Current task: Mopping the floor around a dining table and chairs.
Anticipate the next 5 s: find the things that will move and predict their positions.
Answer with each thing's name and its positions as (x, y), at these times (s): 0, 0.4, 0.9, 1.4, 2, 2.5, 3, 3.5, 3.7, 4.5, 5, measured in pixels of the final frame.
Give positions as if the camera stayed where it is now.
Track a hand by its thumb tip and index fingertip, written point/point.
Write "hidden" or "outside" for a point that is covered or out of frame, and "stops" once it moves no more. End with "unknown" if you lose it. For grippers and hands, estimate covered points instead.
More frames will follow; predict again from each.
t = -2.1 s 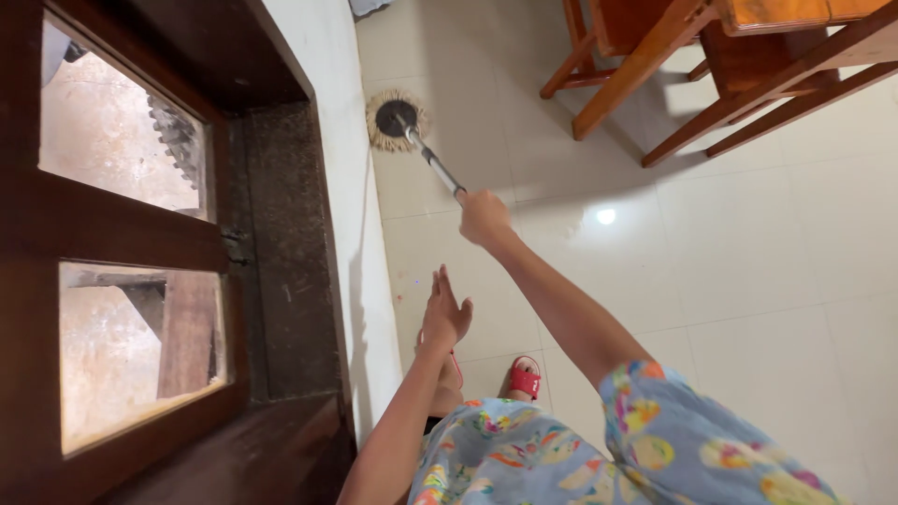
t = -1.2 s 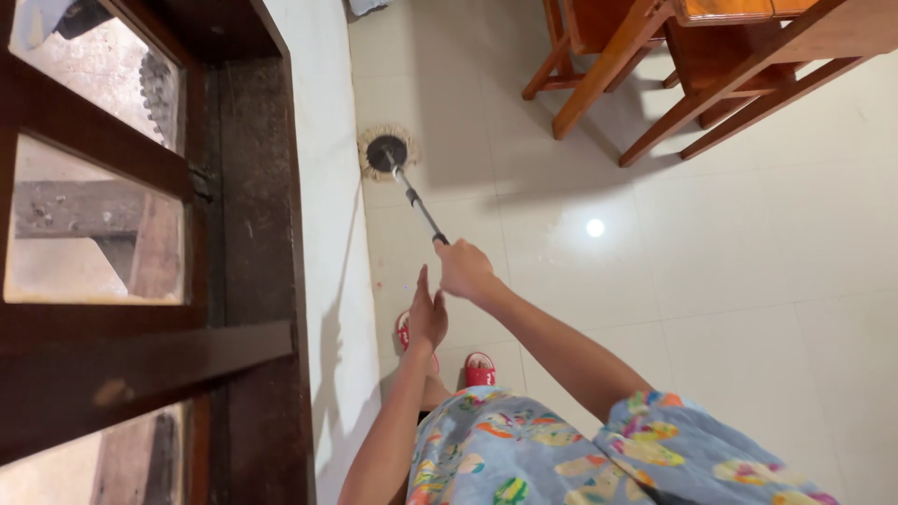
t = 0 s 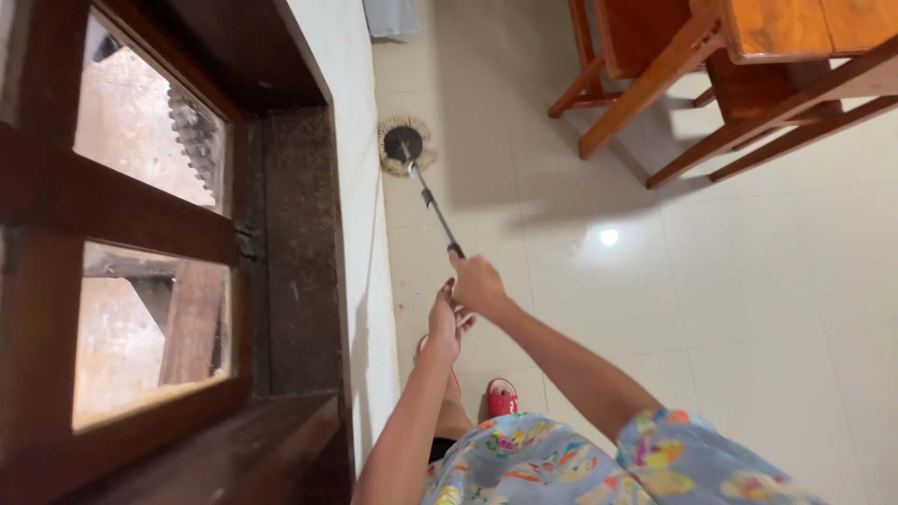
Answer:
spin mop with round head and metal handle: (427, 196) (427, 172) (468, 294) (472, 294) (431, 185) (435, 172) (476, 295) (463, 263) (447, 220) (438, 176) (478, 300)
left hand: (447, 288)/(456, 278) (441, 310)/(445, 299) (499, 335)/(521, 338) (515, 319)/(525, 329) (452, 243)/(463, 242) (440, 283)/(443, 272) (515, 330)/(544, 331) (500, 302)/(513, 318) (478, 262)/(490, 276) (454, 272)/(458, 266) (513, 332)/(526, 329)
right hand: (459, 291)/(455, 255) (468, 249)/(454, 222) (538, 400)/(524, 367) (557, 384)/(544, 372) (474, 269)/(466, 254) (481, 248)/(474, 226) (557, 398)/(542, 362) (540, 359)/(527, 333) (508, 309)/(499, 284) (483, 265)/(477, 233) (572, 408)/(547, 367)

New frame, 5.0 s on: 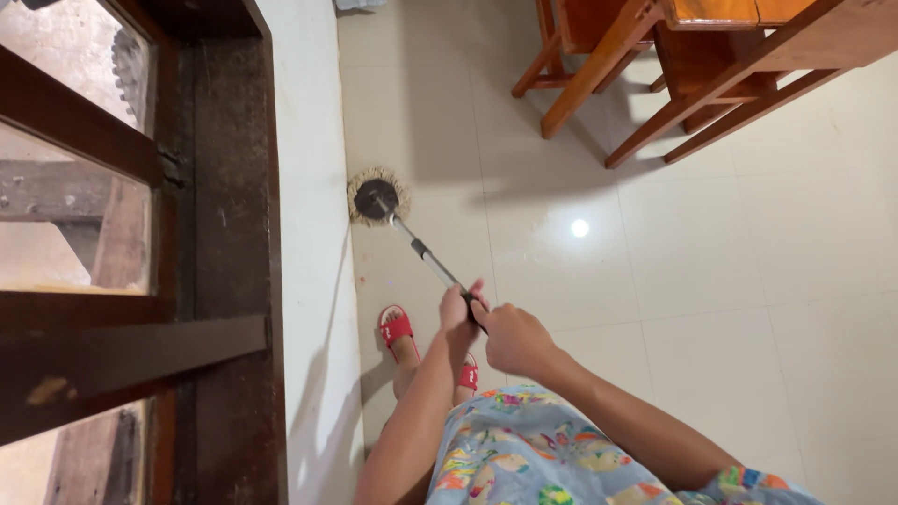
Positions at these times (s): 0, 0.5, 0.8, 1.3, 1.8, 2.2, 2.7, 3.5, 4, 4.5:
spin mop with round head and metal handle: (418, 247) (409, 216) (387, 134) (366, 54) (390, 161) (425, 288) (405, 236) (369, 120) (407, 273) (447, 350)
left hand: (458, 285)/(471, 282) (448, 263)/(449, 261) (412, 204)/(427, 209) (385, 203)/(390, 202) (420, 243)/(427, 240) (466, 326)/(482, 330) (443, 282)/(451, 289) (386, 248)/(392, 244) (438, 331)/(426, 295) (497, 366)/(486, 359)
right hand: (499, 340)/(479, 304) (476, 308)/(465, 273) (440, 227)/(432, 194) (407, 128)/(400, 112) (434, 256)/(429, 219) (512, 396)/(490, 363) (469, 333)/(455, 298) (411, 207)/(402, 178) (476, 373)/(457, 329) (545, 448)/(519, 419)

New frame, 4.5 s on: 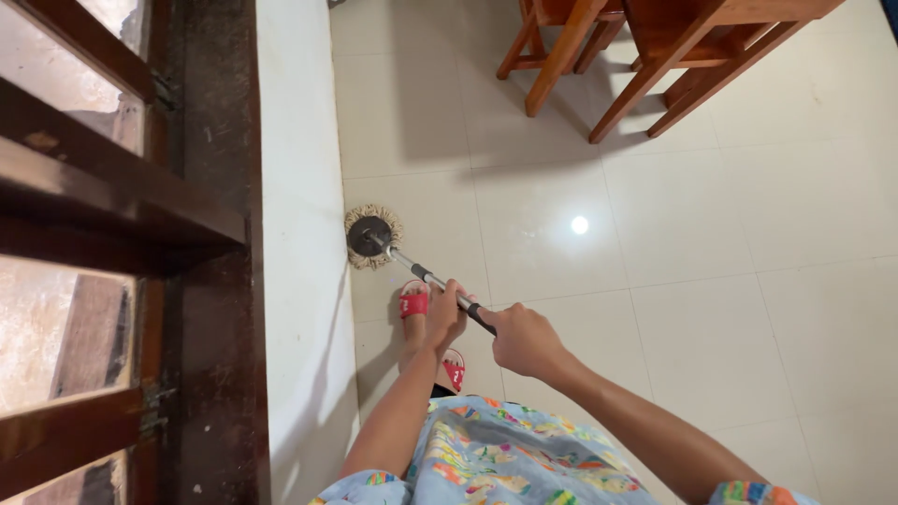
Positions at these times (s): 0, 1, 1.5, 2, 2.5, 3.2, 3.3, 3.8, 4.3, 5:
spin mop with round head and metal handle: (420, 271) (476, 192) (559, 174) (667, 149) (596, 129) (609, 118) (652, 107) (704, 104) (585, 127) (660, 123)
left hand: (472, 296)/(461, 291) (520, 207)/(511, 212) (591, 188)/(579, 191) (708, 152)/(694, 160) (615, 167)/(587, 155) (666, 142)/(634, 125) (698, 114)/(668, 96) (735, 90)/(719, 90) (670, 171)/(633, 185) (714, 132)/(680, 121)
right hand: (504, 338)/(482, 318) (577, 210)/(553, 194) (680, 183)/(650, 169) (826, 135)/(779, 127) (689, 136)/(651, 128) (686, 107)/(659, 103) (732, 84)/(699, 85) (823, 58)/(786, 62) (643, 106)/(614, 113) (737, 97)/(700, 104)

